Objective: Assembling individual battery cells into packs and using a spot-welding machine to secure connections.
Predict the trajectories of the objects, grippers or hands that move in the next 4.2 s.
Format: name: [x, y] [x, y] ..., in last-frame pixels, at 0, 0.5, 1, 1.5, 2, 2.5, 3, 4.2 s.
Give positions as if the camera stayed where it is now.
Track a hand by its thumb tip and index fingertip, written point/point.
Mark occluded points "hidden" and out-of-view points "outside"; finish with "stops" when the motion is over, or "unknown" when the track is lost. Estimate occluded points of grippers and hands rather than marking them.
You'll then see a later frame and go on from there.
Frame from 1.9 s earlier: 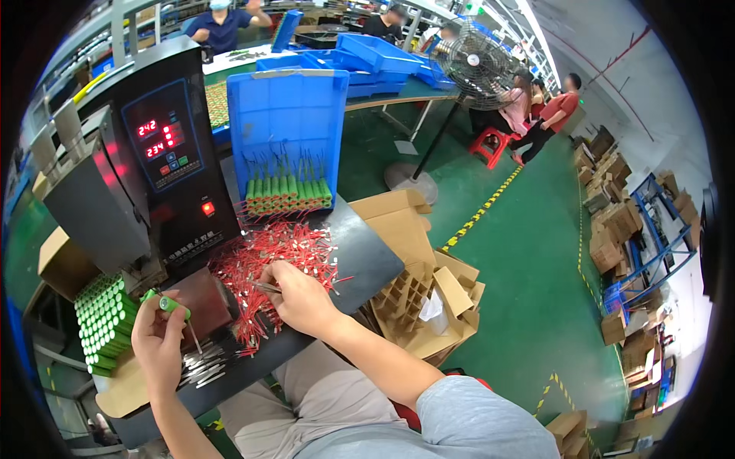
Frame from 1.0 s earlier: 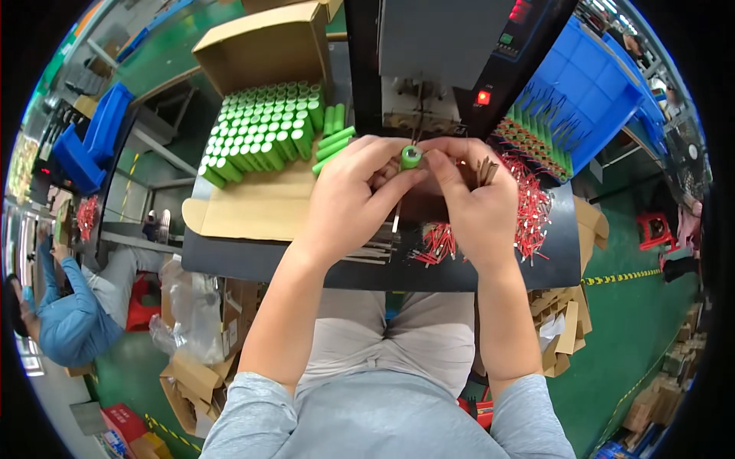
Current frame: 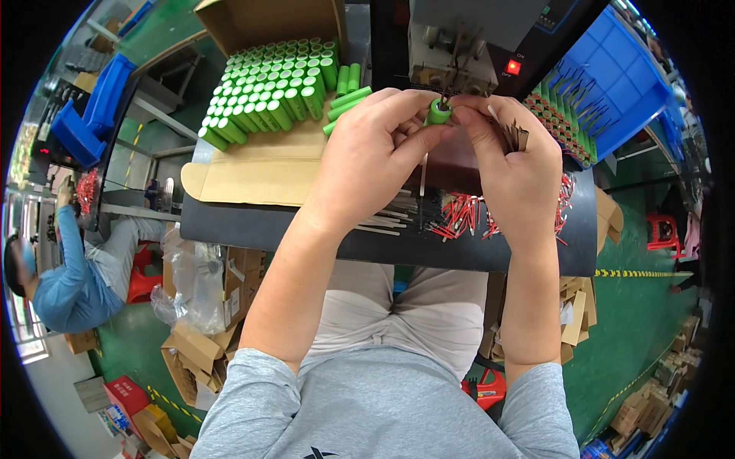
green battery cell: [439, 111] [431, 111] [466, 282] [574, 130] hidden hidden hidden hidden
bunch of metal strips with black leads: [513, 137] [511, 137] [536, 272] [575, 142] [546, 175] [498, 222] [491, 228] [551, 236]
metal strip with black lead: [424, 176] [417, 173] [428, 322] hidden hidden hidden hidden hidden
left hand: [435, 133]/[430, 102] [434, 134]/[428, 107] [472, 277]/[477, 259] [452, 241]/[451, 237] [444, 242]/[446, 241] [405, 221]/[407, 218] [422, 240]/[423, 231] [321, 143]/[319, 126]
right hand: [468, 115]/[467, 105] [459, 114]/[459, 106] [490, 279]/[489, 258] [569, 138]/[578, 140] [545, 182]/[538, 175] [492, 214]/[484, 217] [478, 221]/[468, 218] [524, 215]/[522, 226]

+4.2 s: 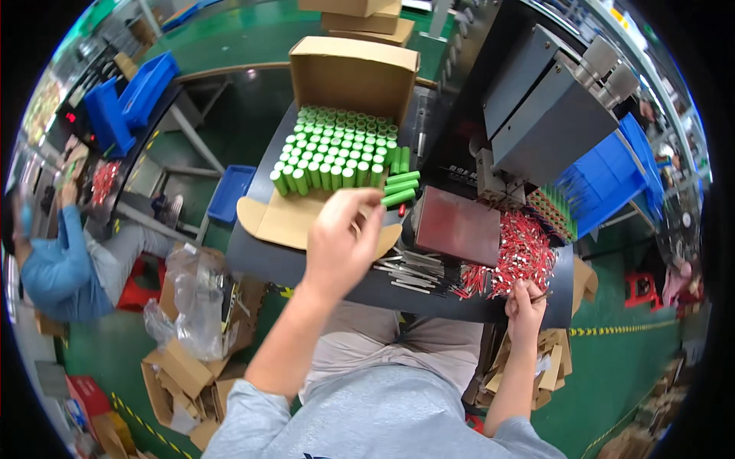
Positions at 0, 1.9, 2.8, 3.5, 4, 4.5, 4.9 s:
green battery cell: hidden [472, 210] [473, 209] [458, 241] [453, 214] [467, 215] [473, 214]
bunch of metal strips with black leads: [535, 297] [523, 212] [522, 209] [521, 270] [532, 282] [552, 269] [536, 243]
metal strip with black lead: hidden [484, 207] [484, 203] [486, 251] [462, 257] [454, 262] [454, 260]
red wire with metal tab: hidden hidden hidden hidden hidden [519, 242] [486, 214]
left hand: [385, 217]/[386, 203] [465, 225]/[466, 202] [466, 222]/[466, 198] [460, 250]/[471, 227] [461, 227]/[460, 213] [461, 228]/[469, 210] [465, 228]/[473, 207]
right hand: [515, 282]/[513, 290] [492, 201]/[484, 210] [491, 202]/[486, 212] [512, 263]/[516, 254] [505, 270]/[507, 266] [523, 248]/[519, 240] [497, 218]/[496, 210]

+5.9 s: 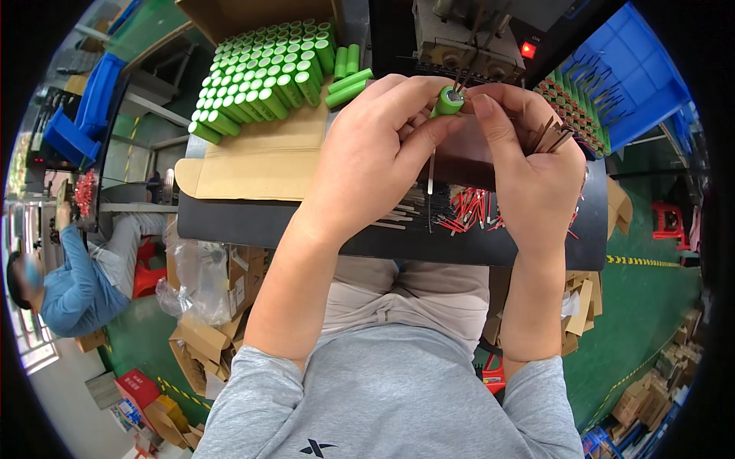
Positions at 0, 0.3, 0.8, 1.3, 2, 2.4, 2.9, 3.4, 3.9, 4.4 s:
green battery cell: [448, 102] [449, 101] [441, 99] [476, 215] [598, 133] hidden hidden hidden hidden hidden
green battery cell: hidden hidden hidden hidden hidden hidden [277, 98] [284, 119] [427, 107] [448, 101]
bunch of metal strips with black leads: [552, 137] [552, 135] [544, 134] [554, 246] [607, 158] [587, 181] [535, 231] [561, 177] [542, 115] [530, 88]
metal strip with black lead: [432, 174] [432, 173] [425, 172] [438, 294] hidden hidden hidden hidden hidden hidden
metal strip with black lead: hidden hidden hidden hidden hidden hidden hidden hidden [476, 111] [460, 84]
red wire with metal tab: [463, 96] [462, 95] [454, 94] [514, 213] hidden hidden hidden hidden hidden hidden
left hand: [441, 122]/[443, 91] [441, 123]/[440, 89] [435, 122]/[438, 94] [476, 245]/[479, 206] [467, 253]/[462, 248] [476, 261]/[475, 254] [289, 136]/[266, 91] [289, 122]/[274, 116] [431, 125]/[422, 98] [443, 124]/[437, 88]
right hand: [480, 103]/[477, 95] [479, 102]/[478, 96] [473, 101]/[468, 94] [492, 228]/[491, 192] [599, 146]/[608, 145] [604, 154]/[603, 149] [553, 194]/[526, 194] [517, 146]/[489, 162] [491, 102]/[479, 124] [468, 81]/[462, 98]

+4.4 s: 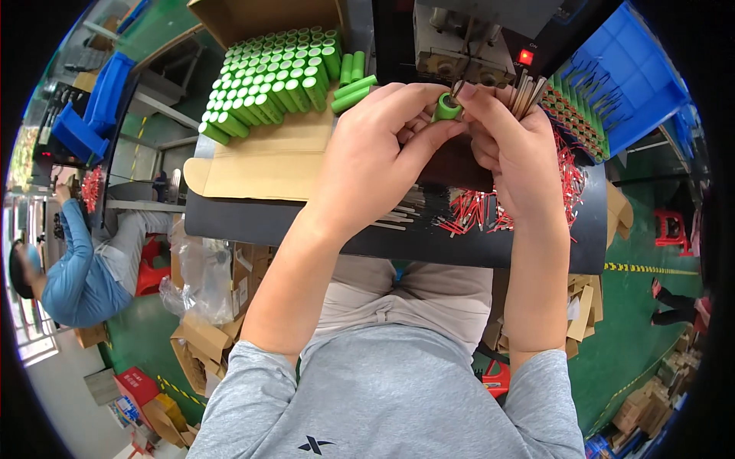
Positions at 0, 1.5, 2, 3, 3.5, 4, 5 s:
green battery cell: [447, 108] [403, 157] [435, 115] [447, 110] [448, 107] [449, 107] [519, 253]
bunch of metal strips with black leads: [525, 94] [530, 203] [549, 207] [553, 145] [552, 145] [552, 144] [583, 259]
metal strip with black lead: [458, 91] [450, 165] [441, 180] [433, 180] [427, 177] [430, 176] hidden
left hand: [442, 129]/[437, 95] [424, 168]/[433, 129] [438, 133]/[433, 110] [446, 129]/[446, 98] [448, 126]/[446, 94] [448, 127]/[444, 95] [475, 257]/[488, 258]
right hand: [465, 88]/[460, 105] [514, 197]/[525, 174] [520, 191]/[520, 188] [482, 117]/[477, 102] [473, 113]/[469, 97] [475, 115]/[471, 99] [548, 250]/[554, 226]

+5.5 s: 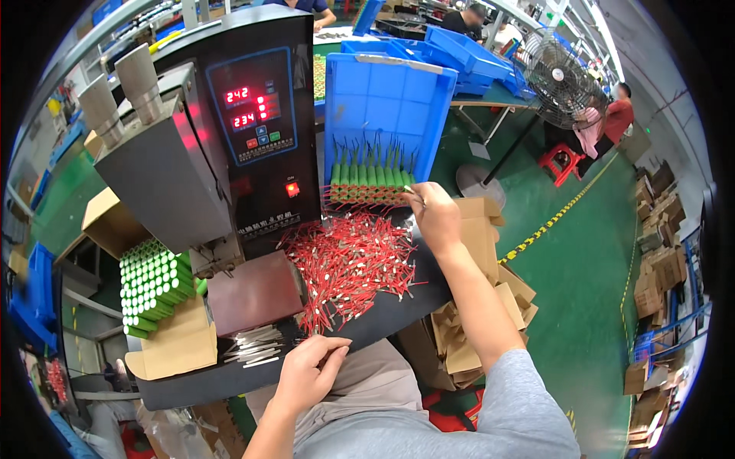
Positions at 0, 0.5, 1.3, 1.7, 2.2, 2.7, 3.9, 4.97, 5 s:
green battery cell: hidden hidden [142, 324] [152, 332] [233, 283] [252, 268] [246, 281] [248, 275] [247, 274]
bunch of metal strips with black leads: [416, 197] [398, 236] [357, 319] [361, 318] [321, 251] [293, 236] [353, 247] [398, 258] [391, 257]
metal strip with black lead: hidden hidden hidden hidden [268, 267] [252, 263] [285, 267] [266, 322] [265, 322]
left hand: [342, 351]/[345, 344] [330, 354]/[329, 351] [163, 340]/[132, 320] [160, 336]/[148, 330] [241, 294]/[227, 276] [257, 284]/[248, 264] [253, 296]/[246, 276] [260, 286]/[251, 272] [260, 286]/[250, 272]
right hand: [407, 195]/[417, 189] [334, 276]/[331, 273] [325, 323]/[322, 328] [329, 323]/[328, 326] [279, 263]/[284, 277] [257, 254]/[266, 268] [312, 250]/[313, 262] [353, 264]/[357, 260] [346, 265]/[348, 260]

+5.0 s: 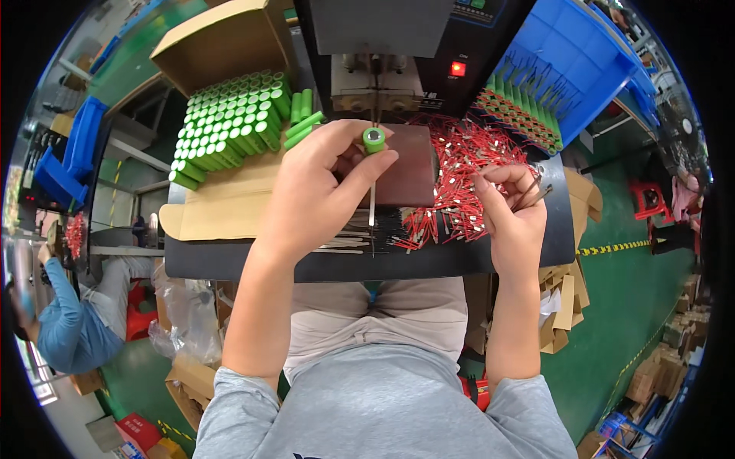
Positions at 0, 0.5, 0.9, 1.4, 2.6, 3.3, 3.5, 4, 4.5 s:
green battery cell: [373, 140] [381, 140] [383, 135] [385, 135] [486, 241] [564, 131] hidden hidden hidden
bunch of metal strips with black leads: [534, 193] [476, 147] [480, 148] [481, 146] [548, 239] [545, 208] [544, 201] [470, 240] [470, 246]
red wire with metal tab: [479, 172] [393, 132] [392, 130] [394, 128] hidden hidden hidden hidden hidden
left hand: [385, 160]/[376, 139] [385, 158]/[378, 132] [383, 155]/[379, 128] [385, 155]/[379, 129] [425, 261]/[438, 258] [432, 261]/[438, 252] [431, 263]/[435, 254] [212, 189]/[188, 170] [192, 198]/[180, 191]
right hand: [482, 178]/[486, 174] [407, 136]/[403, 128] [408, 135]/[404, 125] [411, 135]/[407, 124] [510, 243]/[509, 215] [565, 151]/[569, 147] [517, 184]/[505, 186] [441, 223]/[438, 227] [429, 240]/[422, 235]

